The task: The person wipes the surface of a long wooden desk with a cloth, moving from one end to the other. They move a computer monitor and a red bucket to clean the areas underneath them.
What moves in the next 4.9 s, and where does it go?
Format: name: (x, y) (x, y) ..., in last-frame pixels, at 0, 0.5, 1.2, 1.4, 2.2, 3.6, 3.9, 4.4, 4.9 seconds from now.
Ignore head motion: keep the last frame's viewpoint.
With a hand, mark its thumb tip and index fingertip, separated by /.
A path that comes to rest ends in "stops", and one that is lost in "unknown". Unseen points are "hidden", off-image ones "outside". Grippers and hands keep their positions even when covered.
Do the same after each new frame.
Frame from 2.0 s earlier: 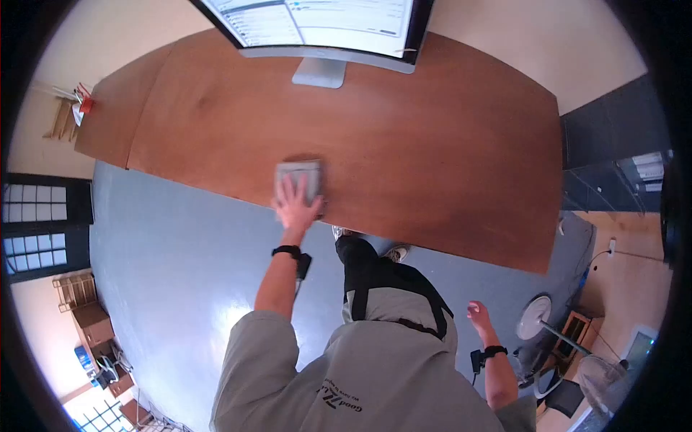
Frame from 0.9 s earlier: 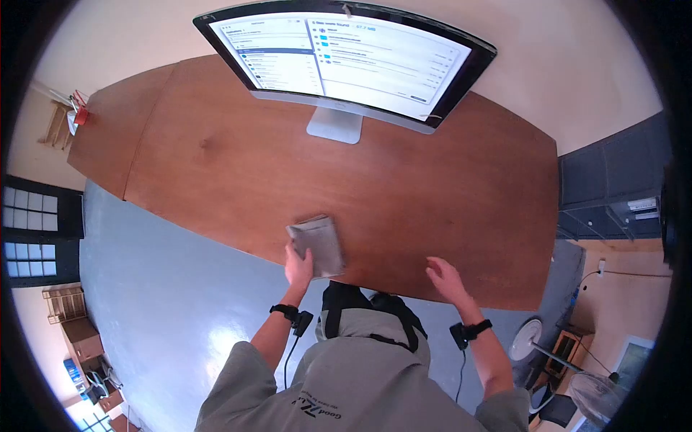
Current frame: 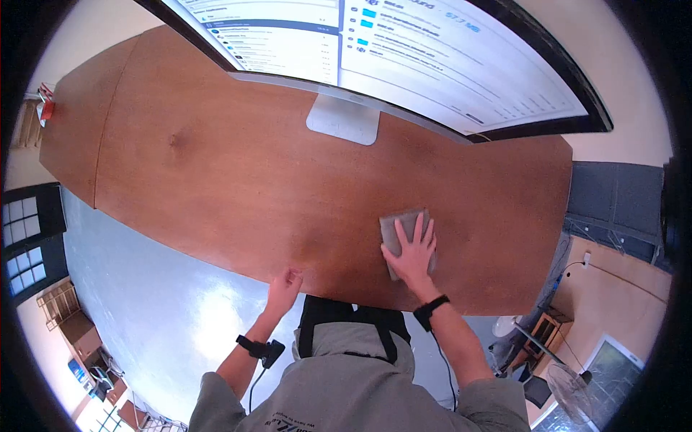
folded gray cloth: (408, 242) (408, 153) (498, 267) (528, 255) (425, 236) (470, 200) (471, 269) (536, 290) (475, 218)
left hand: (301, 276)/(298, 274) (292, 298)/(290, 295) (389, 308)/(383, 301) (386, 325)/(379, 318) (355, 369)/(348, 364) (360, 365)/(351, 359) (389, 336)/(383, 329) (404, 326)/(398, 317) (363, 364)/(356, 357)
right hand: (386, 248)/(398, 220) (386, 154)/(399, 129) (486, 265)/(500, 248) (523, 243)/(536, 239) (420, 262)/(412, 240) (455, 220)/(463, 193) (462, 288)/(466, 268) (538, 277)/(546, 280) (458, 234)/(469, 211)

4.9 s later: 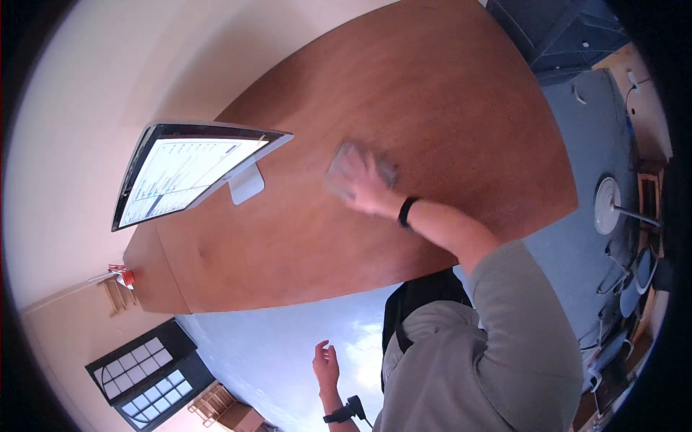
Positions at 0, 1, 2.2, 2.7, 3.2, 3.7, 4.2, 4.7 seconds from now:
folded gray cloth: (361, 172) (504, 193) (514, 229) (564, 176) (482, 64) (341, 195) (519, 171) (494, 187)
left hand: (331, 347)/(328, 342) (342, 304)/(339, 297) (361, 284)/(357, 275) (349, 292)/(346, 284) (340, 322)/(337, 318) (330, 331)/(326, 328) (348, 296)/(342, 289) (328, 337)/(326, 332)
right hand: (353, 198)/(342, 174) (481, 195)/(494, 170) (493, 239)/(510, 211) (551, 165)/(570, 157) (462, 59)/(479, 45) (339, 220)/(321, 198) (499, 171)/(513, 147) (476, 183)/(493, 163)

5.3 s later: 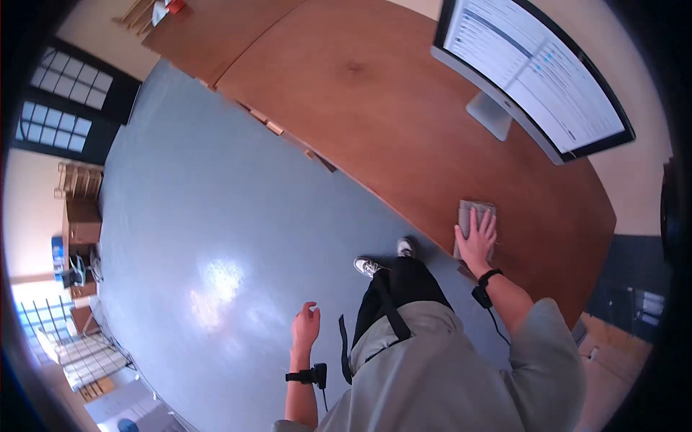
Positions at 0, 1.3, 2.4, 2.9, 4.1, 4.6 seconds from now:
folded gray cloth: (476, 229) (514, 199) (364, 146) (407, 115) (261, 63) (261, 85)
left hand: (319, 310)/(316, 306) (284, 190)/(283, 187) (218, 155)/(218, 153) (233, 126)/(234, 125) (183, 150)/(184, 150) (168, 146)/(170, 145)
right hand: (459, 229)/(475, 209) (508, 182)/(525, 190) (345, 149)/(365, 131) (392, 111)/(412, 99) (249, 71)/(255, 56) (251, 93)/(260, 75)

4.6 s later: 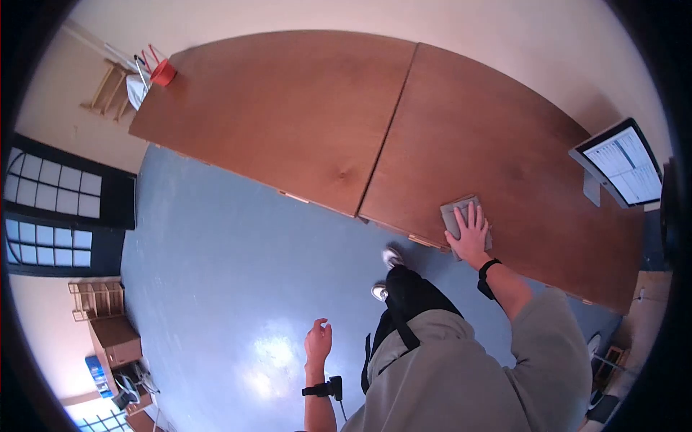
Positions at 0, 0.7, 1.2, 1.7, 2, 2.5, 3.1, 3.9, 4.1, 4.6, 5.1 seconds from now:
folded gray cloth: (466, 226) (334, 177) (270, 157) (298, 172) (242, 144) (214, 124) (355, 138) (202, 101) (195, 132) (247, 120) (205, 122)
left hand: (328, 326)/(325, 321) (255, 294)/(253, 292) (216, 267)/(215, 265) (194, 237)/(195, 235) (187, 234)/(188, 234) (169, 183)/(171, 183) (181, 159)/(183, 159) (156, 189)/(157, 190) (159, 177)/(160, 177) (156, 164)/(158, 163) (133, 204)/(135, 204)
right hand: (449, 235)/(456, 210) (324, 195)/(313, 174) (261, 171)/(257, 151) (286, 181)/(291, 159) (236, 156)/(235, 138) (205, 137)/(204, 122) (353, 126)/(372, 128) (192, 110)/(194, 101) (187, 141)/(186, 131) (241, 117)/(255, 107) (202, 117)/(212, 111)

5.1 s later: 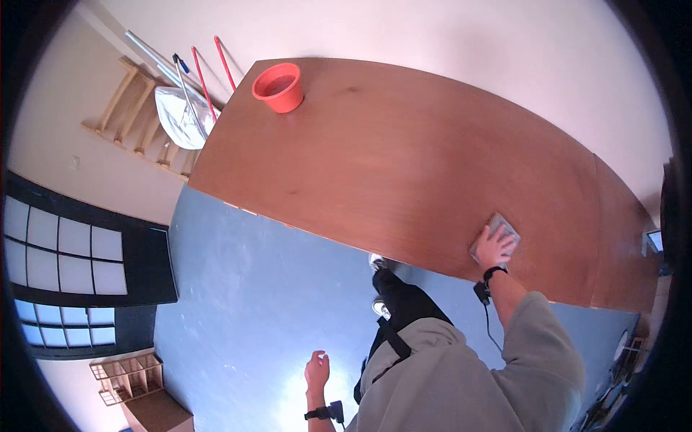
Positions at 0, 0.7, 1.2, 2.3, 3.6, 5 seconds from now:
folded gray cloth: (495, 241) (403, 126) (313, 111) (339, 210) (437, 224) (609, 343)
left hand: (326, 357)/(322, 353) (270, 309)/(268, 307) (251, 329)/(250, 330) (258, 244)/(260, 240) (437, 225)/(436, 209) (608, 344)/(612, 336)
right hand: (487, 231)/(505, 228) (388, 123)/(402, 112) (298, 115)/(307, 101) (334, 220)/(347, 203) (489, 365)/(491, 363) (610, 355)/(604, 350)

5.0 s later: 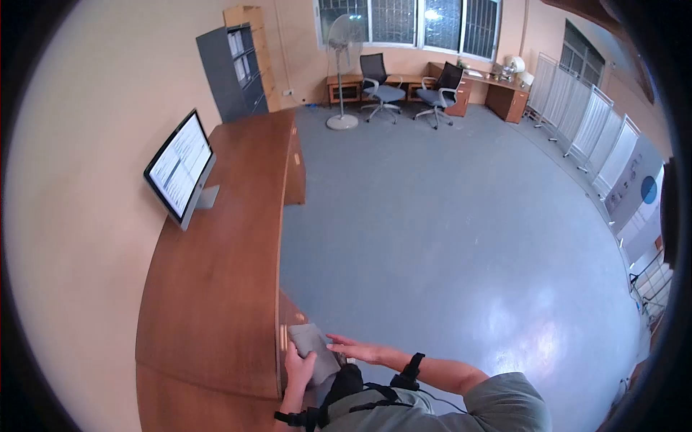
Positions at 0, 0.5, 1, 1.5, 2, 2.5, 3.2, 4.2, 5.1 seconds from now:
folded gray cloth: (314, 351) (385, 223) (387, 158) (422, 123) (459, 112) (457, 94) (476, 87) (489, 86) (486, 79)
left hand: (314, 351)/(301, 342) (387, 235)/(387, 221) (381, 149)/(377, 153) (420, 116)/(419, 120) (457, 109)/(456, 113) (454, 90)/(451, 94) (469, 84)/(470, 86) (462, 84)/(460, 85) (469, 75)/(468, 76)
right hand: (331, 346)/(329, 338) (392, 221)/(380, 225) (397, 145)/(387, 157) (431, 119)/(424, 127) (464, 110)/(460, 115) (459, 93)/(456, 97) (478, 87)/(476, 89) (490, 84)/(489, 87) (487, 78)/(486, 80)

